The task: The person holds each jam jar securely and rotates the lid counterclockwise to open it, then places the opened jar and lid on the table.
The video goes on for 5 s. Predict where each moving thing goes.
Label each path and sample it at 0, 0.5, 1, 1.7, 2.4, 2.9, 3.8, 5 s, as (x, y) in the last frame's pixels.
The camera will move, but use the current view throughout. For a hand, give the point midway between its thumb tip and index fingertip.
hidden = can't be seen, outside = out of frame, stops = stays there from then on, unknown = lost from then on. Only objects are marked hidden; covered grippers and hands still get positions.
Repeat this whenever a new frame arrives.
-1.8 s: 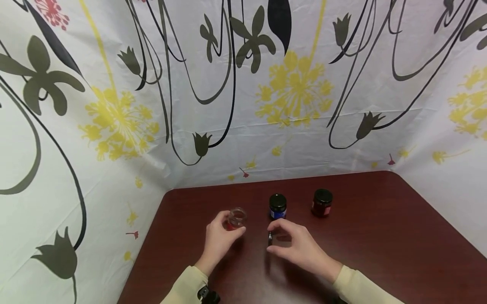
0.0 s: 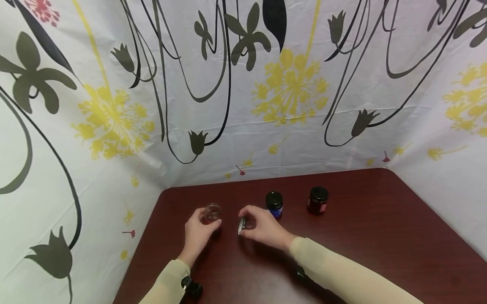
black jar lid with white inside: (241, 225) (237, 219) (232, 215) (230, 214) (232, 218) (231, 219) (229, 224) (229, 225)
right hand: (244, 226) (238, 219) (234, 215) (232, 213) (232, 219) (232, 218) (232, 222) (233, 225)

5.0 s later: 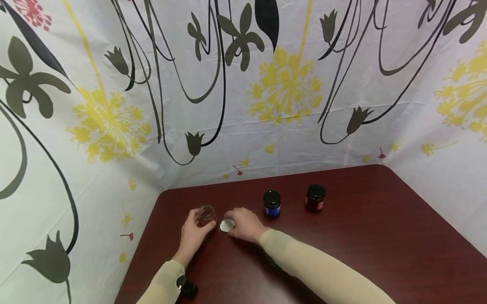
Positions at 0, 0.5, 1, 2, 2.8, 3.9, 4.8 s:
left hand: (214, 216) (212, 214) (211, 213) (211, 210) (208, 211) (222, 212) (231, 211)
right hand: (231, 225) (232, 223) (232, 222) (235, 221) (238, 221) (253, 225) (266, 226)

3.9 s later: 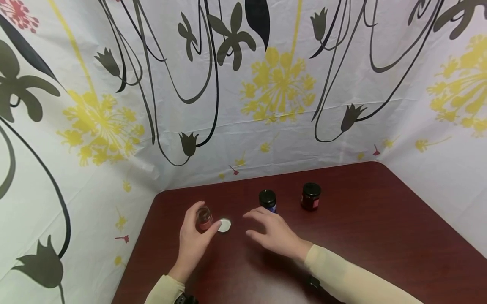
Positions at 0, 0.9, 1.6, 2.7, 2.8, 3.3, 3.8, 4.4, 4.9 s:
left hand: (217, 213) (226, 211) (235, 210) (250, 207) (251, 207) (255, 205) (260, 204) (264, 202) (266, 203)
right hand: (248, 225) (261, 225) (271, 226) (280, 228) (280, 227) (285, 226) (291, 226) stops

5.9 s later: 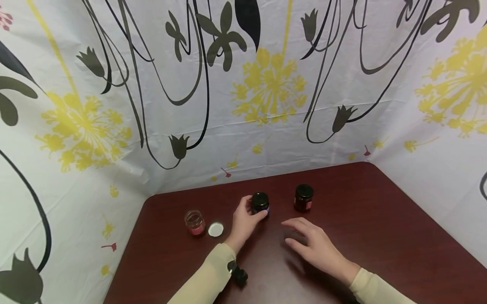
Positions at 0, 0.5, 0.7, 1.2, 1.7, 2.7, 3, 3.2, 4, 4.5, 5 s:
blue-label jam jar with black lid: (260, 205) (260, 205) (260, 205) (259, 205) (259, 205) (254, 209) (254, 209) (253, 210) (248, 213) (248, 215) (248, 217)
left hand: (265, 203) (266, 203) (266, 204) (267, 204) (267, 206) (263, 208) (263, 209) (262, 210) (256, 213) (255, 215) (255, 218)
right hand: (289, 232) (288, 232) (288, 232) (289, 232) (288, 232) (282, 231) (280, 229) (279, 228) (277, 225) (277, 222) (276, 220)

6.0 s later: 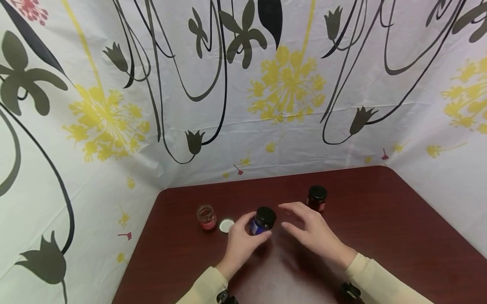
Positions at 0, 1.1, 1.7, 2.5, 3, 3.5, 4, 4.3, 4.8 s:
blue-label jam jar with black lid: (263, 221) (265, 226) (266, 227) (267, 230) (268, 232) stops
left hand: (269, 222) (273, 227) (274, 229) (276, 232) stops
right hand: (285, 216) (281, 218) (280, 220) (278, 224) (279, 226) (279, 228) stops

